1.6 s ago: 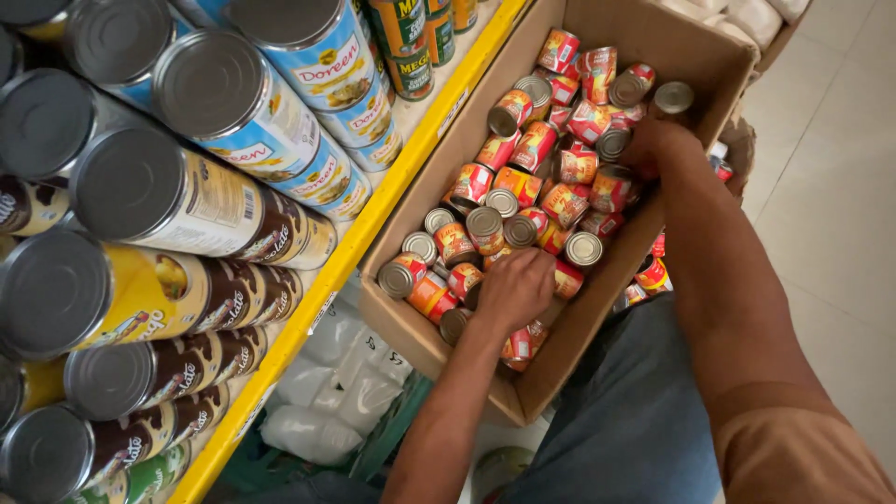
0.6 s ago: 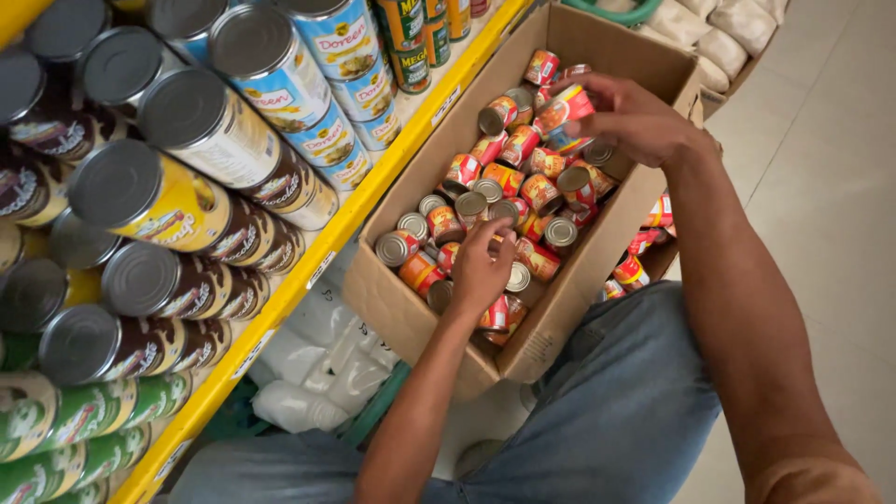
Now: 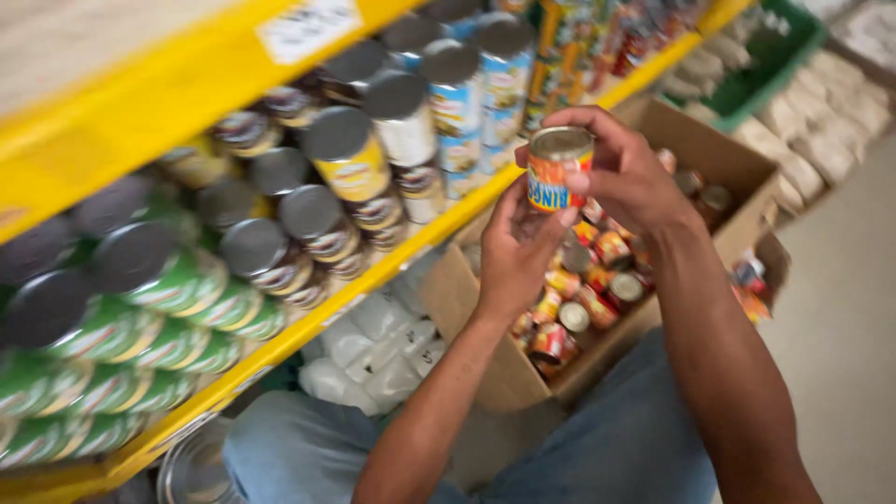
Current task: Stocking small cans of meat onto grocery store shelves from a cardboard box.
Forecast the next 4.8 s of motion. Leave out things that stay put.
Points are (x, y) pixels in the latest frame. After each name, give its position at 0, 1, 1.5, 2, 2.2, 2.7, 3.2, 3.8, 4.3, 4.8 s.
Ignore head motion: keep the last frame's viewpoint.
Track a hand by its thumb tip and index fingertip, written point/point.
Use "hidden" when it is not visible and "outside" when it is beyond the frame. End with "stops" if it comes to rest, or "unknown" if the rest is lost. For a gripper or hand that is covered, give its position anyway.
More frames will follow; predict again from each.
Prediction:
left hand: (566, 215)/(544, 172) outside outside outside outside outside (264, 92)/(257, 45) (574, 242)/(579, 228) (566, 301)/(564, 303) (566, 302)/(565, 300)

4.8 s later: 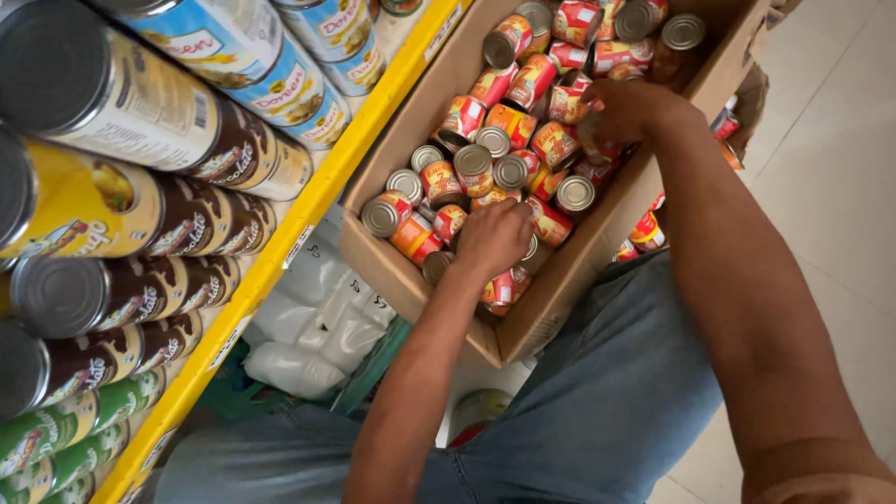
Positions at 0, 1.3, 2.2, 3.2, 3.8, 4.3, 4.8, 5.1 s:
left hand: (528, 223)/(526, 219) (518, 217)/(525, 196) (524, 218)/(528, 203) (527, 226)/(528, 202) (527, 230)/(528, 210) stops
right hand: (591, 139)/(587, 105) (649, 56)/(646, 47) (610, 95)/(639, 70) outside (583, 17)/(592, 11) (589, 24)/(595, 10) (597, 31)/(600, 16) (604, 33)/(614, 22)

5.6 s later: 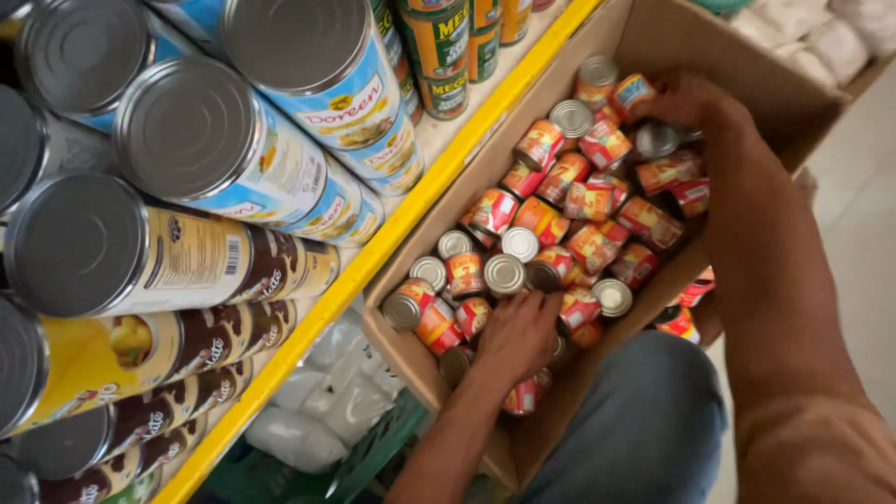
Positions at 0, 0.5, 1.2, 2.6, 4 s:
small Bingo corned beef can: (634, 97) (596, 290) (533, 369) hidden hidden
left hand: (547, 326)/(557, 297) (558, 320)/(550, 279) (505, 387)/(486, 302) unknown
right hand: (605, 140)/(622, 122) (612, 314)/(609, 256) (545, 434)/(540, 330) unknown

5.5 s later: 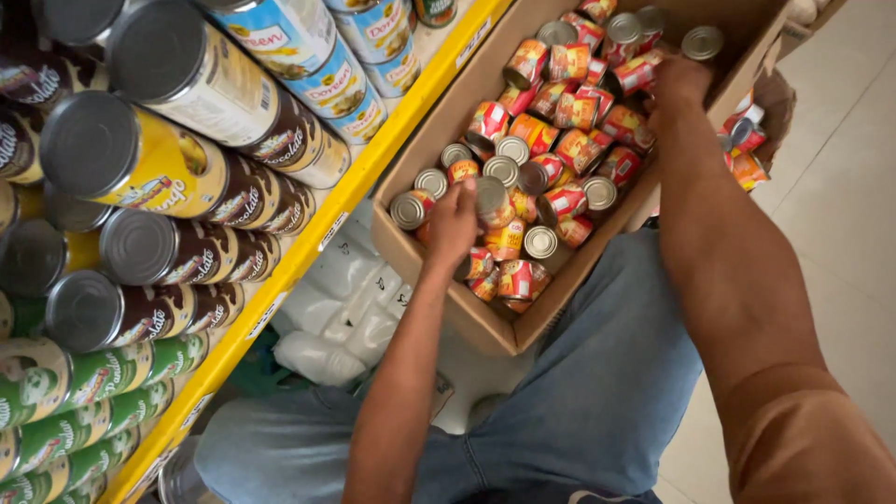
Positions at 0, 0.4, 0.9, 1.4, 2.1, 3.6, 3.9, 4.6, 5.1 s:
left hand: (472, 183)/(481, 191) (478, 195)/(481, 197) (484, 195)/(487, 189) stops
right hand: (645, 67)/(634, 68) (680, 52)/(677, 61) (556, 90)/(570, 80) (549, 107)/(565, 91) (572, 52)/(594, 26) unknown

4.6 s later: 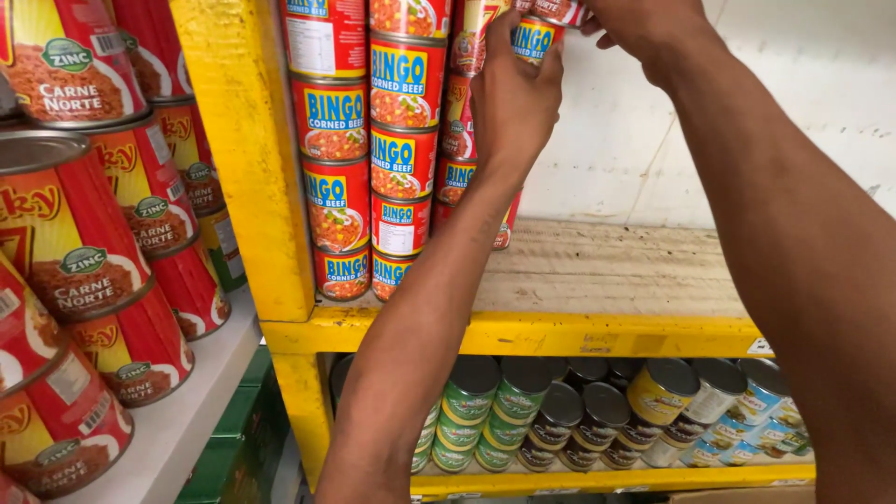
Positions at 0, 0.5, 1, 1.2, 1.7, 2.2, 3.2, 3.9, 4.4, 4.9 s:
tall Lucky 7 carne norte can: (554, 8) (546, 7) (537, 5) (539, 3) (540, 2) (537, 2) hidden hidden hidden hidden
left hand: (559, 49)/(521, 18) (542, 45)/(512, 11) (544, 54)/(515, 34) (543, 57)/(515, 35) (543, 60)/(518, 38) (543, 63)/(510, 34) (542, 63)/(511, 38) (551, 62)/(519, 32) (800, 329)/(794, 312) outside
right hand: outside/(575, 10) (523, 8)/(534, 17) (514, 11)/(532, 16) (517, 12)/(533, 25) (523, 22)/(535, 38) (527, 20)/(533, 36) (536, 12)/(536, 32) (594, 8)/(587, 25) (799, 287)/(787, 262) (827, 498)/(821, 493)

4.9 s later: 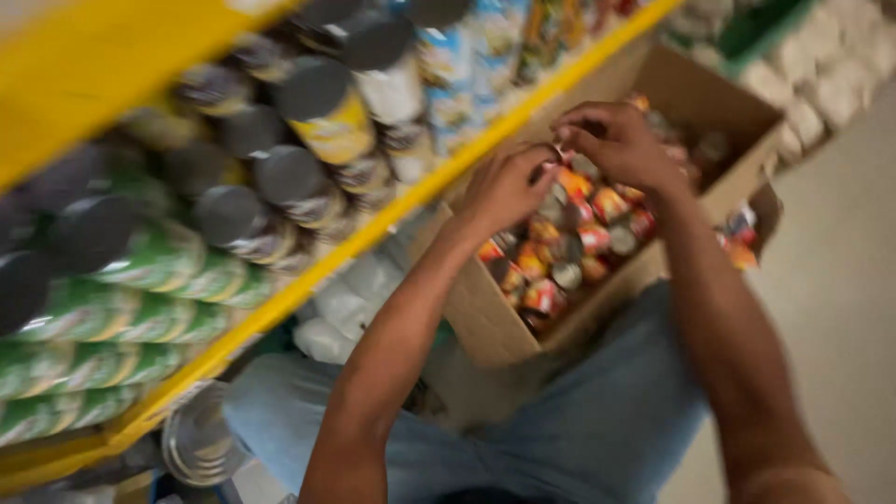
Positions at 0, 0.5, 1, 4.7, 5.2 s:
left hand: (561, 175)/(555, 162) (537, 222)/(523, 181) (524, 180)/(518, 172) unknown
right hand: (568, 142)/(564, 138) (551, 216)/(531, 194) (559, 192)/(536, 167) unknown

